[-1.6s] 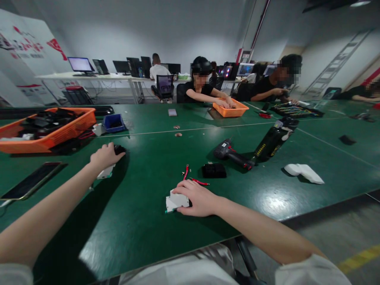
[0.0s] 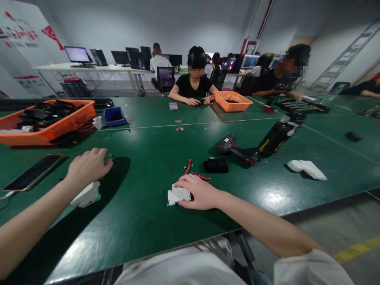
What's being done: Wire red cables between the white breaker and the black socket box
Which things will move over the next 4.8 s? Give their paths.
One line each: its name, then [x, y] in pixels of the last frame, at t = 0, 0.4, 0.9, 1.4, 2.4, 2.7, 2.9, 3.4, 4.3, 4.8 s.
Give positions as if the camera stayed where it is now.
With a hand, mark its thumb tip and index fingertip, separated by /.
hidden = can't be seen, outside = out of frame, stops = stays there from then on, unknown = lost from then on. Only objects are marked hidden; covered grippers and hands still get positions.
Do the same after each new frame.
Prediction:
black socket box: [216, 165] [216, 165] [216, 165] [216, 165] [213, 164] [216, 148] [211, 151] [205, 151] [203, 151] [203, 146]
left hand: [113, 159]/[106, 153] [113, 159]/[105, 162] [101, 167]/[92, 172] [131, 172]/[128, 168] [159, 188]/[164, 181] stops
right hand: [181, 206]/[174, 188] [181, 205]/[175, 188] [181, 205]/[174, 188] [181, 205]/[174, 188] [211, 171]/[210, 160] [213, 154]/[215, 145] [212, 158]/[212, 146] [209, 157]/[212, 149] [204, 157]/[209, 151] [204, 158]/[203, 151]

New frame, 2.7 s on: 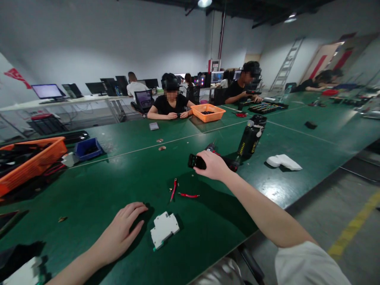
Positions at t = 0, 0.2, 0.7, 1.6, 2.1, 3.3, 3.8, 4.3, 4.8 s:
white breaker with green switch: [164, 229] [164, 229] [164, 229] [164, 229] [164, 229] [164, 227] [165, 210] stops
black socket box: [197, 162] [193, 166] [189, 167] [187, 167] [186, 162] stops
short red cable: [189, 196] [189, 196] [189, 196] [189, 196] [189, 196] [178, 204] [177, 195] [178, 193] [175, 185]
short red cable: [174, 189] [174, 189] [174, 189] [174, 189] [174, 189] [174, 189] [178, 187] [180, 184] [182, 182]
left hand: [143, 222]/[150, 211] [143, 221]/[149, 210] [142, 221]/[149, 210] [142, 221]/[149, 211] [142, 221]/[149, 210] [139, 256]/[160, 247] [142, 232]/[158, 215] [143, 225]/[150, 218] [143, 226]/[151, 216]
right hand: [196, 169]/[196, 159] [196, 173]/[193, 161] [194, 172]/[194, 163] [189, 173]/[192, 165] [189, 174]/[186, 167] [186, 206]/[186, 205] [184, 194]/[181, 190] [187, 188]/[185, 186] [185, 184]/[184, 186]

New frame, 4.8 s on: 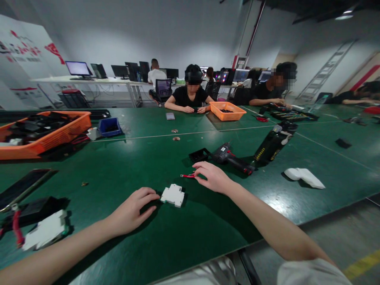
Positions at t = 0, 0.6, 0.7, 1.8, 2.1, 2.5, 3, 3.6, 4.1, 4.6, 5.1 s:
white breaker with green switch: [173, 196] [172, 195] [172, 195] [188, 182] [188, 182] [187, 182] [188, 182] [188, 182] [185, 183] [185, 183] [180, 192]
short red cable: [188, 176] [169, 199] [168, 200] [165, 205] [165, 204] [165, 206] [164, 203] [163, 199] [161, 198] [158, 196] [158, 198]
left hand: [154, 206]/[161, 199] [154, 206]/[160, 202] [154, 205]/[159, 203] [152, 205]/[154, 207] [152, 205]/[156, 207] [155, 205]/[159, 204] [152, 202]/[154, 205] [152, 201]/[153, 204] [150, 201]/[157, 199] [153, 200]/[157, 197] [147, 202]/[153, 198]
right hand: [197, 177]/[196, 178] [179, 200]/[177, 197] [179, 200]/[176, 194] [194, 184]/[187, 174] [193, 184]/[187, 174] [194, 184]/[187, 174] [194, 184]/[187, 174] [193, 185]/[187, 175] [189, 188]/[186, 178] [190, 189]/[186, 180] [186, 197]/[181, 190]

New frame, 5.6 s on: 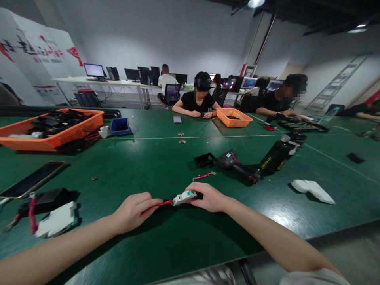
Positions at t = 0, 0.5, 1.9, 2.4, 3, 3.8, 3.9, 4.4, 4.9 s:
white breaker with green switch: [185, 197] [184, 199] [182, 199] [180, 198] [181, 198] [193, 189] [193, 189] [191, 192] [190, 192]
short red cable: [164, 203] [163, 205] [163, 205] [161, 205] [162, 203] [180, 193] [179, 192] [176, 194] [174, 196]
short red cable: [203, 177] [203, 177] [203, 177] [203, 177] [203, 177] [202, 161] [202, 162] [202, 168] [205, 173]
left hand: [155, 206]/[162, 201] [156, 207]/[162, 204] [158, 205]/[162, 205] [158, 206]/[163, 206] [165, 206]/[170, 199] [184, 193]/[186, 189] [183, 192]/[186, 189] [180, 196]/[183, 193] [179, 196]/[181, 194]
right hand: [189, 203]/[184, 196] [188, 205]/[183, 199] [188, 205]/[187, 200] [186, 206]/[184, 200] [202, 195]/[194, 189] [214, 182]/[207, 177] [214, 182]/[207, 177] [214, 181]/[208, 176] [234, 168]/[238, 159]

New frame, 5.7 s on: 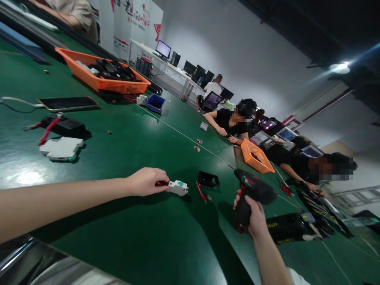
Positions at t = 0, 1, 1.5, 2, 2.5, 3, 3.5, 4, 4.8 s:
short red cable: [201, 192] [201, 192] [201, 192] [201, 192] [201, 192] [201, 192] [201, 192] [196, 193] [195, 205]
black and red cordless drill: [249, 196] [228, 213] [228, 214] [257, 211] [245, 185] [235, 192] [237, 198] stops
right hand: [244, 194]/[239, 193] [228, 218]/[212, 221] [226, 222]/[211, 222] [253, 212]/[235, 203] [237, 184]/[241, 189] [229, 191]/[235, 196] [217, 192]/[222, 194] [200, 200]/[200, 200] [194, 205]/[203, 211]

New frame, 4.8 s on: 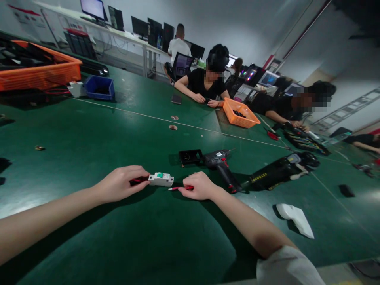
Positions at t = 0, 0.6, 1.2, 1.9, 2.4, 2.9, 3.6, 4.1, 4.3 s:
right hand: [180, 189]/[191, 191] [184, 186]/[194, 190] [184, 186]/[193, 191] [182, 186]/[186, 189] [182, 188]/[184, 190] [181, 188]/[185, 190] [181, 186]/[185, 189] [180, 185]/[182, 187] [178, 189]/[181, 180]

